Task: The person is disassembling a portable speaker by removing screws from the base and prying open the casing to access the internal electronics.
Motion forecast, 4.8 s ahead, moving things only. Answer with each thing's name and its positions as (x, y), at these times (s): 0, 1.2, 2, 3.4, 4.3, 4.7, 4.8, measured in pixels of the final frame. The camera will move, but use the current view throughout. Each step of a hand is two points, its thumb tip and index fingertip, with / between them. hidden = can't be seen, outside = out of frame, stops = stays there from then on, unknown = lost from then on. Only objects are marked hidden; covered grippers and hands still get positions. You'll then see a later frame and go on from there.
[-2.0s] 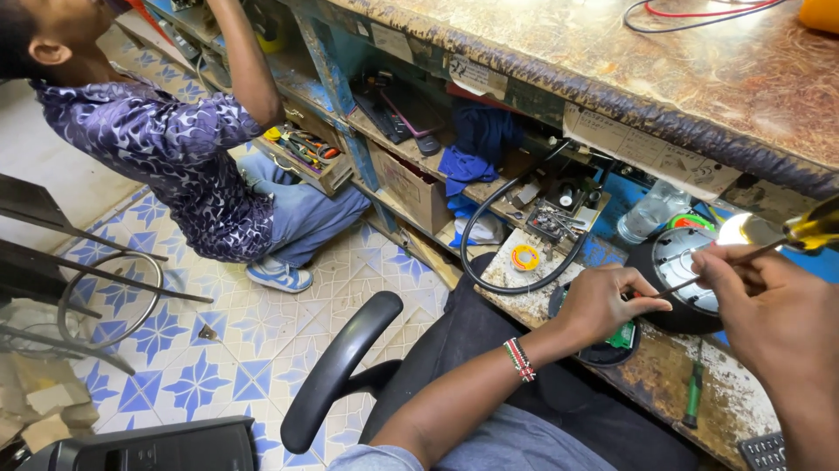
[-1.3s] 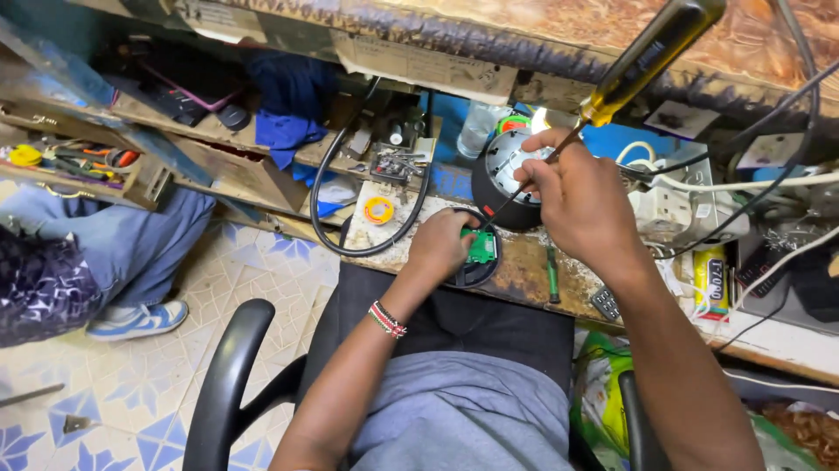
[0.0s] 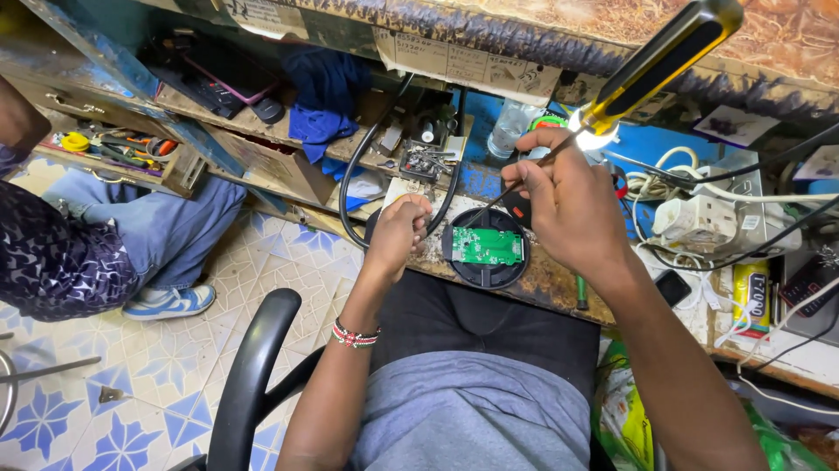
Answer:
long screwdriver with black and yellow handle: (574, 135) (538, 116) (517, 111) (526, 122) (519, 132) stops
left hand: (419, 211)/(429, 213) (455, 209)/(468, 200) (477, 202)/(490, 192) (476, 214)/(493, 213) (484, 218)/(491, 207) stops
right hand: (527, 165)/(521, 148) (499, 155)/(495, 150) (488, 154)/(481, 155) outside (485, 147)/(502, 160) (490, 155)/(492, 152) (486, 155)/(493, 160)

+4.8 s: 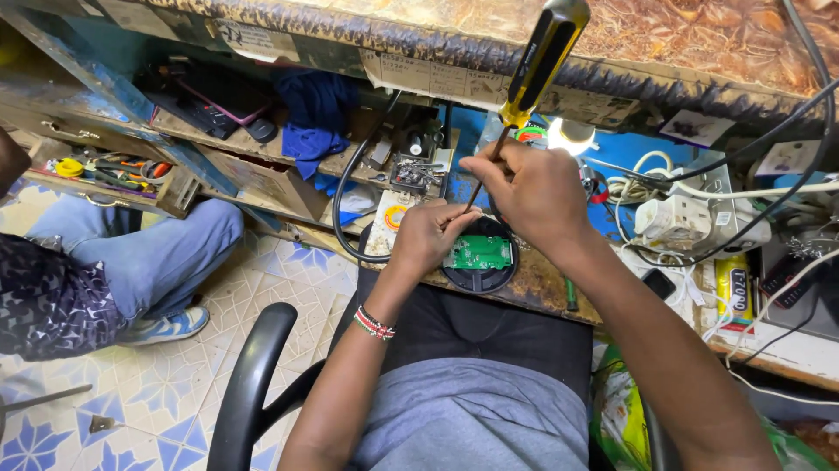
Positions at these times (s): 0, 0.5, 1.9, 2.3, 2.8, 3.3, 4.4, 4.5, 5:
long screwdriver with black and yellow handle: (503, 136) (486, 123) (530, 162) (527, 163) (522, 168) (511, 169) (496, 186) (499, 183) (487, 190)
left hand: (474, 216)/(482, 210) (468, 213)/(479, 202) (413, 237)/(416, 238) (421, 225)/(416, 239) (428, 224)/(427, 238) (471, 256)/(483, 243) (465, 262)/(471, 263) (466, 262)/(473, 262) (467, 260)/(464, 270)
right hand: (472, 160)/(479, 165) (467, 164)/(460, 151) (492, 196)/(481, 175) (490, 200)/(479, 178) (488, 202)/(477, 179) (476, 206)/(460, 199) (538, 91)/(540, 122) (549, 92)/(536, 102) (580, 60)/(537, 63)

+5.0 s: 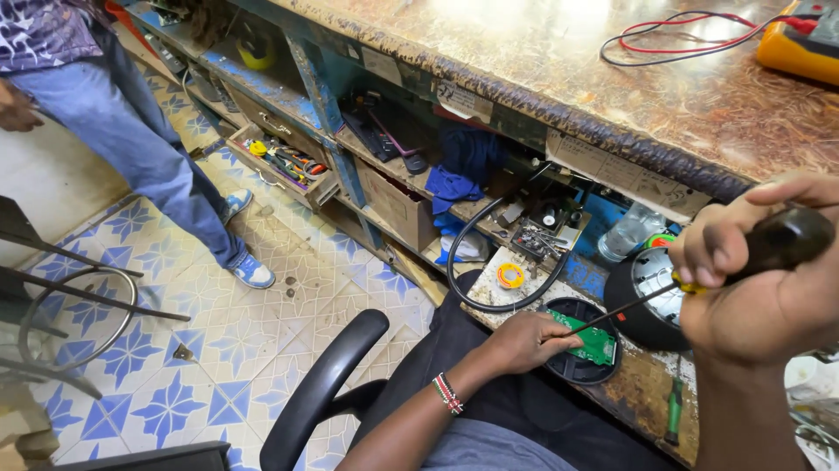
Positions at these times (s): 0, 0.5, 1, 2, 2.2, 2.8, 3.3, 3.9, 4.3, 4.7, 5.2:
long screwdriver with black and yellow handle: (674, 287) (676, 290) (666, 287) (652, 277) (657, 273) (683, 273) (686, 284) outside (722, 466) (714, 397) (709, 422)
left hand: (577, 343)/(569, 352) (579, 342)/(569, 349) (579, 335)/(595, 330) (579, 339)/(579, 326) (576, 335)/(584, 326) (589, 344)/(584, 327) (556, 351)/(558, 336) (525, 328)/(520, 330) (520, 335)/(526, 337) (532, 346)/(532, 346) (552, 342)/(546, 337)
right hand: (824, 209)/(761, 196) outside/(741, 209) outside/(739, 202) (634, 291)/(612, 283) (639, 284)/(609, 279) (644, 291)/(626, 269) (637, 295)/(629, 275) outside/(826, 463) (717, 466)/(718, 441) (710, 413)/(721, 387) (586, 384)/(596, 372)

